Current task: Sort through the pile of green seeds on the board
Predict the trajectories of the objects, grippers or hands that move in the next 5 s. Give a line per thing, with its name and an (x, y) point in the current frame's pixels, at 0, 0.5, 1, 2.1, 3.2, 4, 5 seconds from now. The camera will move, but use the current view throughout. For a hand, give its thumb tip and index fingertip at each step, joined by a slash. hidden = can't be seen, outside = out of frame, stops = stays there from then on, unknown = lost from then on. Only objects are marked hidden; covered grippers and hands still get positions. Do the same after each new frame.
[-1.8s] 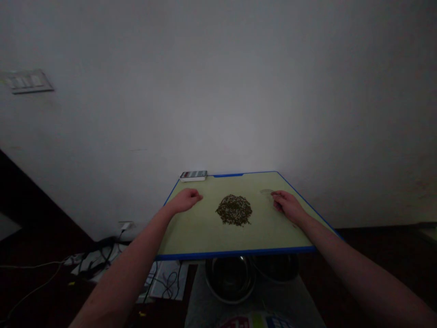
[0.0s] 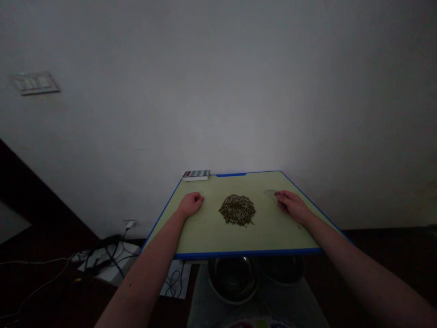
clear plastic scraper: (271, 195) (264, 206) (263, 214) (260, 219) (262, 214) (262, 218) (249, 226)
right hand: (276, 196)/(275, 196) (271, 207)/(270, 206) (271, 214)/(268, 214) (270, 219)/(266, 220) (271, 216)/(268, 215) (271, 218)/(262, 212) (258, 223)/(248, 217)

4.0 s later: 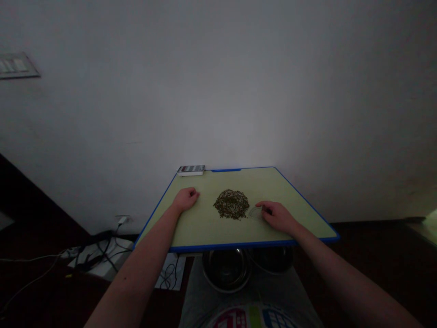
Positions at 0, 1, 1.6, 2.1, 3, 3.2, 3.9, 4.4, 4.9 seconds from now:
clear plastic scraper: (255, 212) (243, 220) (235, 228) (230, 232) (252, 212) stops
right hand: (264, 212)/(255, 206) (251, 216)/(242, 211) (243, 226)/(235, 220) (238, 231)/(230, 223) (258, 212)/(250, 205) (258, 212)/(250, 205) (262, 211)/(255, 206) (261, 213)/(253, 208) (261, 214)/(253, 209)

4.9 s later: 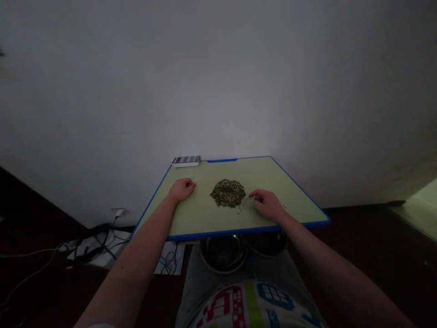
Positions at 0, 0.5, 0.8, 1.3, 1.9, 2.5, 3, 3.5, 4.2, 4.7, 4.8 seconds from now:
clear plastic scraper: (249, 202) (246, 202) (244, 203) (237, 212) (230, 219) (230, 212) (246, 203) (249, 201) (256, 196) stops
right hand: (257, 202)/(249, 197) (254, 203)/(247, 197) (252, 204)/(244, 199) (246, 211)/(238, 206) (239, 218)/(230, 212) (239, 213)/(231, 206) (252, 205)/(245, 199) (256, 202)/(250, 196) (265, 197)/(259, 192) stops

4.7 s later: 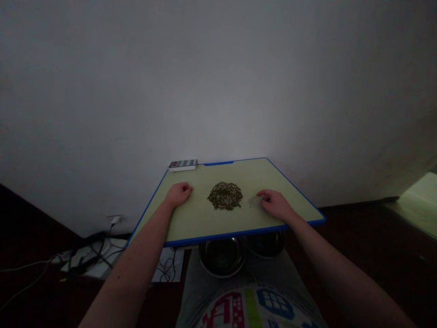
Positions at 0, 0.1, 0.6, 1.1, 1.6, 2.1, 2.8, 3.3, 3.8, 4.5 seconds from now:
clear plastic scraper: (255, 201) (252, 201) (248, 203) (249, 204) (249, 207) (250, 209) (249, 207) (243, 208) (250, 205) (251, 201)
right hand: (263, 201)/(256, 196) (260, 201)/(254, 195) (255, 201)/(248, 196) (257, 202)/(249, 197) (259, 206)/(251, 201) (259, 208)/(251, 203) (256, 205)/(249, 200) (249, 207)/(242, 202) (258, 205)/(252, 200) (259, 201)/(253, 196)

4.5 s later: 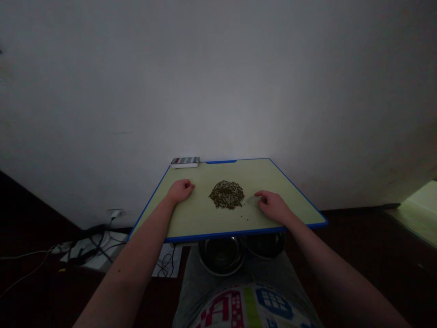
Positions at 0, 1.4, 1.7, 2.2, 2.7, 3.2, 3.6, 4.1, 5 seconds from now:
right hand: (260, 201)/(254, 196) (257, 204)/(250, 198) (256, 202)/(249, 197) (261, 204)/(254, 199) (259, 199)/(252, 195) (256, 200)/(248, 195) (255, 203)/(247, 198) (257, 205)/(249, 201) (253, 205)/(245, 200)

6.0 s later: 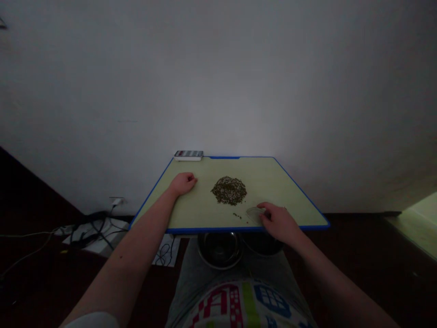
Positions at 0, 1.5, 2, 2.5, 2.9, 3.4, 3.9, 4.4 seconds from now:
clear plastic scraper: (255, 214) (229, 219) (226, 223) (213, 216) (208, 220) (219, 221) (255, 207) (252, 198)
right hand: (261, 214)/(256, 208) (236, 220)/(232, 214) (234, 224)/(229, 216) (219, 212)/(211, 211) (214, 214)/(207, 213) (226, 217)/(218, 213) (262, 211)/(257, 199) (261, 201)/(254, 193)

